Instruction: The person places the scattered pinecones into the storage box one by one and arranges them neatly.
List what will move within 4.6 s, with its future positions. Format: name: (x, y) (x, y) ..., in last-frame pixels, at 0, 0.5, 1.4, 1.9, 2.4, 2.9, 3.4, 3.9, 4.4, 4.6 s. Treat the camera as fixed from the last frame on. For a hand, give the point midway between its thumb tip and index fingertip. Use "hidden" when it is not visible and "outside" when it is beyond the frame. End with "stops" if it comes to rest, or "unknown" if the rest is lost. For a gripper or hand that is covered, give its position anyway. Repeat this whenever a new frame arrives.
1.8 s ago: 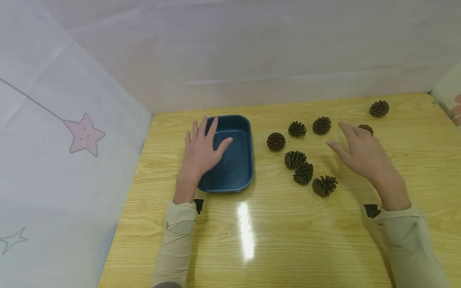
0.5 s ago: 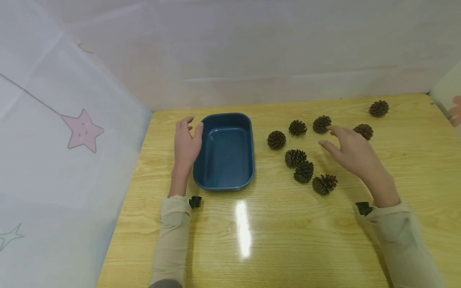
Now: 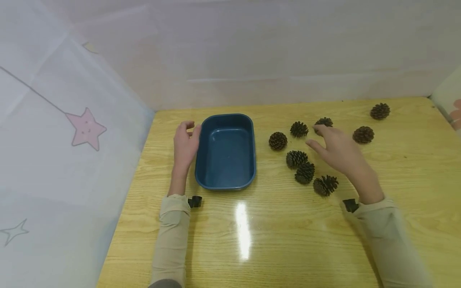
left hand: (190, 124) (192, 126) (193, 130) (193, 133) stops
right hand: (303, 134) (294, 132) (284, 135) (280, 137) (278, 137) (277, 139) (276, 141) stops

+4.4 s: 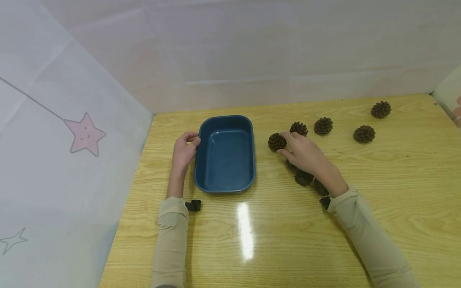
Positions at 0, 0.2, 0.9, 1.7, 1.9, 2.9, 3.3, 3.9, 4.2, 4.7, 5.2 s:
round brown pinecone: (277, 142) (277, 143) (278, 148) (280, 148) (280, 148) (280, 150) (279, 149) (279, 141) (276, 139) (273, 138) (267, 138)
right hand: (273, 143) (273, 144) (276, 151) (272, 148) (273, 148) (272, 150) (272, 148) (271, 141) (268, 140) (266, 138) (258, 138)

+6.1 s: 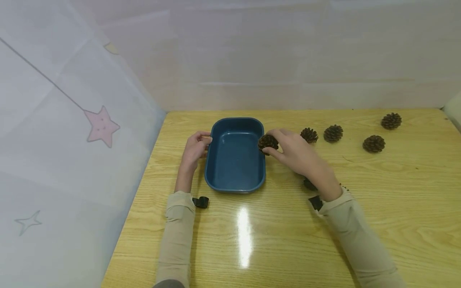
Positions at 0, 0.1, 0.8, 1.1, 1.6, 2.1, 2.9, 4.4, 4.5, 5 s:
round brown pinecone: (268, 144) (267, 144) (258, 149) (256, 152) (252, 155) (250, 158) (246, 162) (245, 173) stops
right hand: (259, 143) (258, 143) (248, 148) (245, 150) (243, 153) (240, 157) (237, 162) (235, 172) stops

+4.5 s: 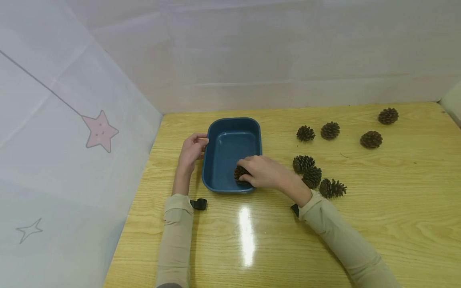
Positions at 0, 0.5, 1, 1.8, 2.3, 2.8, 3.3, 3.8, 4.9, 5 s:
dark spiky pinecone: (305, 134) (305, 134) (305, 134) (305, 134) (305, 134) (305, 134) (307, 133) (309, 136) (310, 141) (310, 142)
right hand: (233, 173) (233, 173) (242, 160) (283, 133) (293, 129) (297, 130) (297, 132) (299, 134) (300, 139) (301, 140)

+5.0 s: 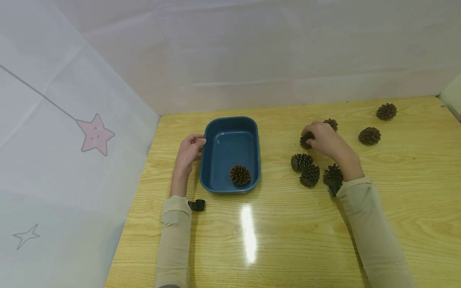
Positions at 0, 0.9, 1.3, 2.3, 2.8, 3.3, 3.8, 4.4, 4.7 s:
dark spiky pinecone: (308, 140) (306, 138) (306, 139) (306, 139) (306, 134) (306, 131) (306, 130) stops
right hand: (299, 138) (297, 138) (296, 138) (297, 139) (297, 134) (297, 133) (296, 131) stops

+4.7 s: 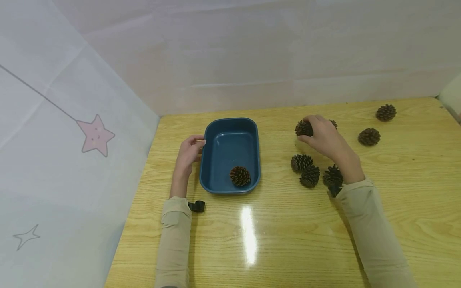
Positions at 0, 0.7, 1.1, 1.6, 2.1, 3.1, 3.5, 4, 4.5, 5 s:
dark spiky pinecone: (304, 129) (303, 128) (302, 128) (300, 128) (299, 128) (296, 129) (294, 128) (288, 126) (281, 126) (273, 129)
right hand: (294, 129) (292, 128) (291, 128) (289, 127) (287, 127) (285, 129) (284, 128) (278, 125) (271, 125) (263, 128)

